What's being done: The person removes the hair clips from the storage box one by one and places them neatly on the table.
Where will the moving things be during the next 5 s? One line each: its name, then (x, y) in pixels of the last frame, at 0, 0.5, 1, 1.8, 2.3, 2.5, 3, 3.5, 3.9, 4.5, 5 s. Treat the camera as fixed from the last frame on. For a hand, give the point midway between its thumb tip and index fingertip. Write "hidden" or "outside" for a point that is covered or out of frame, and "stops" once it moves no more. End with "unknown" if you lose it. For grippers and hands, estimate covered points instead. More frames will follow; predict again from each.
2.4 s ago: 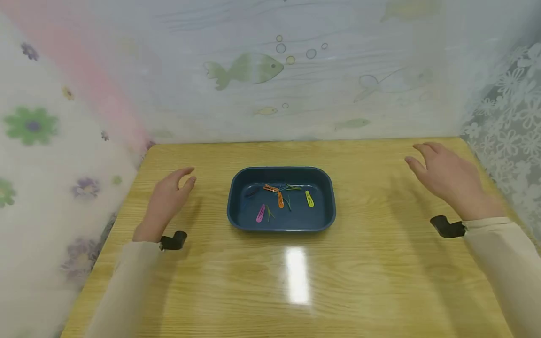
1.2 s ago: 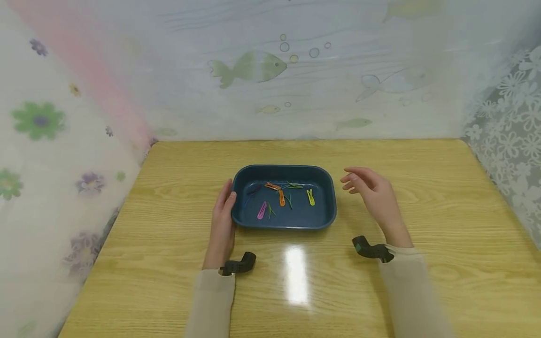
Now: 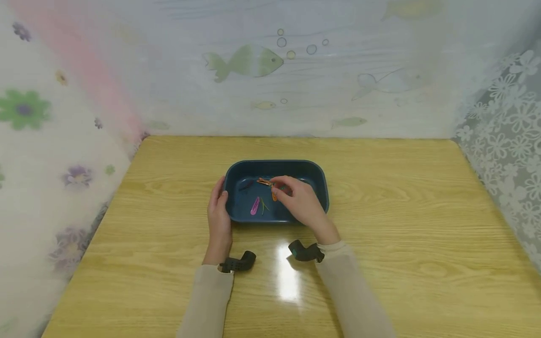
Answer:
yellow hair clip: (264, 206) (264, 206) (266, 208) (270, 212) (275, 193) (285, 193) (314, 191) (326, 185) (336, 184) (343, 191) (350, 199)
right hand: (269, 186) (260, 195) (258, 207) (266, 209) (270, 190) (280, 187) (310, 184) (323, 177) (333, 173) (342, 182) (349, 189)

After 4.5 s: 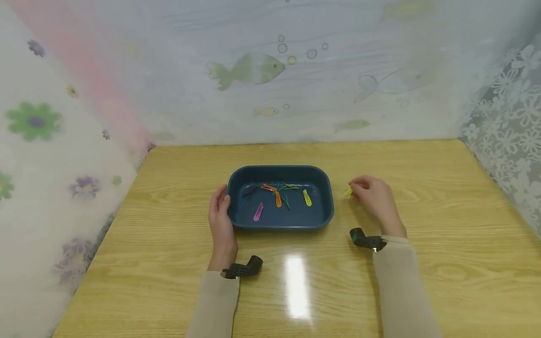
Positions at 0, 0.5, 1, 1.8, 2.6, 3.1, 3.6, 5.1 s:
yellow hair clip: (349, 192) (357, 200) stops
right hand: (348, 184) (356, 191) (361, 193) (363, 187) (354, 179) (339, 171) (316, 172) (293, 198)

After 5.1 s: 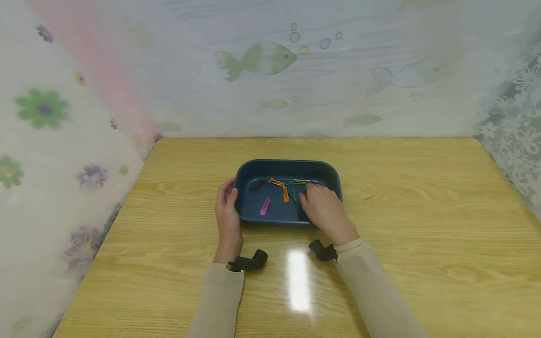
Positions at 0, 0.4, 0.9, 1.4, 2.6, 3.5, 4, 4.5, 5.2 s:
yellow hair clip: hidden hidden (297, 196) (297, 196) (300, 191) (308, 183) (307, 186) (313, 185) (325, 178)
right hand: (301, 194) (296, 198) (296, 202) (296, 202) (302, 191) (312, 187) (310, 186) (313, 182) (327, 176)

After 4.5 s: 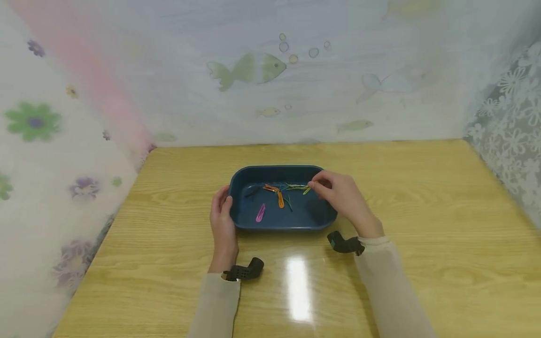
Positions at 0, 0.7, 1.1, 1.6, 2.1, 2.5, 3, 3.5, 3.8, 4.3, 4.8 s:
yellow hair clip: (307, 190) (319, 182) (329, 180) (347, 178) (364, 181) (368, 186) (367, 189) stops
right hand: (307, 187) (320, 180) (331, 177) (345, 173) (364, 171) (368, 175) (367, 182) (368, 185) (368, 186) (367, 187) (371, 180)

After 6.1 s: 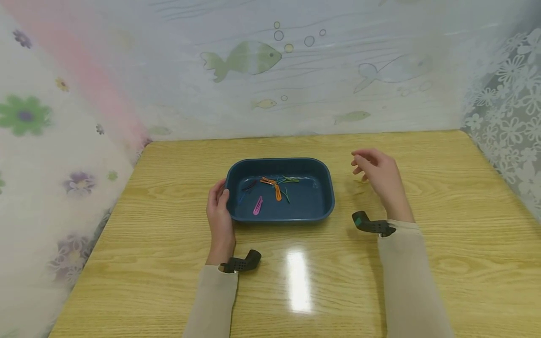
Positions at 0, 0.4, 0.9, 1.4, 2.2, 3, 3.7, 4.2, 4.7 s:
right hand: (351, 154) (339, 152) (314, 160) (295, 173) (284, 188) (284, 197) (288, 204) stops

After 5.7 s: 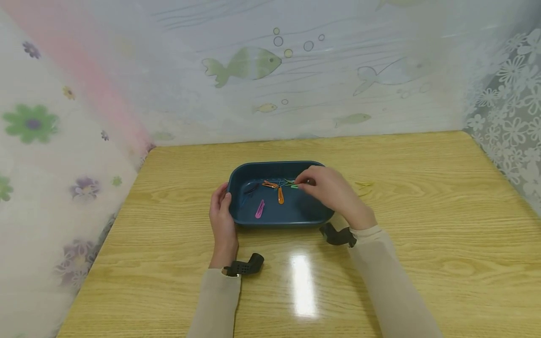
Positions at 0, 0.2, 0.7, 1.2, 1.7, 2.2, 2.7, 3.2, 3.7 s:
green hair clip: (294, 186) (298, 183) (307, 178) (313, 175) (322, 173) (333, 171) (335, 171) (342, 170) (349, 170)
right hand: (295, 187) (299, 184) (306, 179) (314, 175) (324, 172) (335, 170) (336, 171) (343, 168) (350, 169)

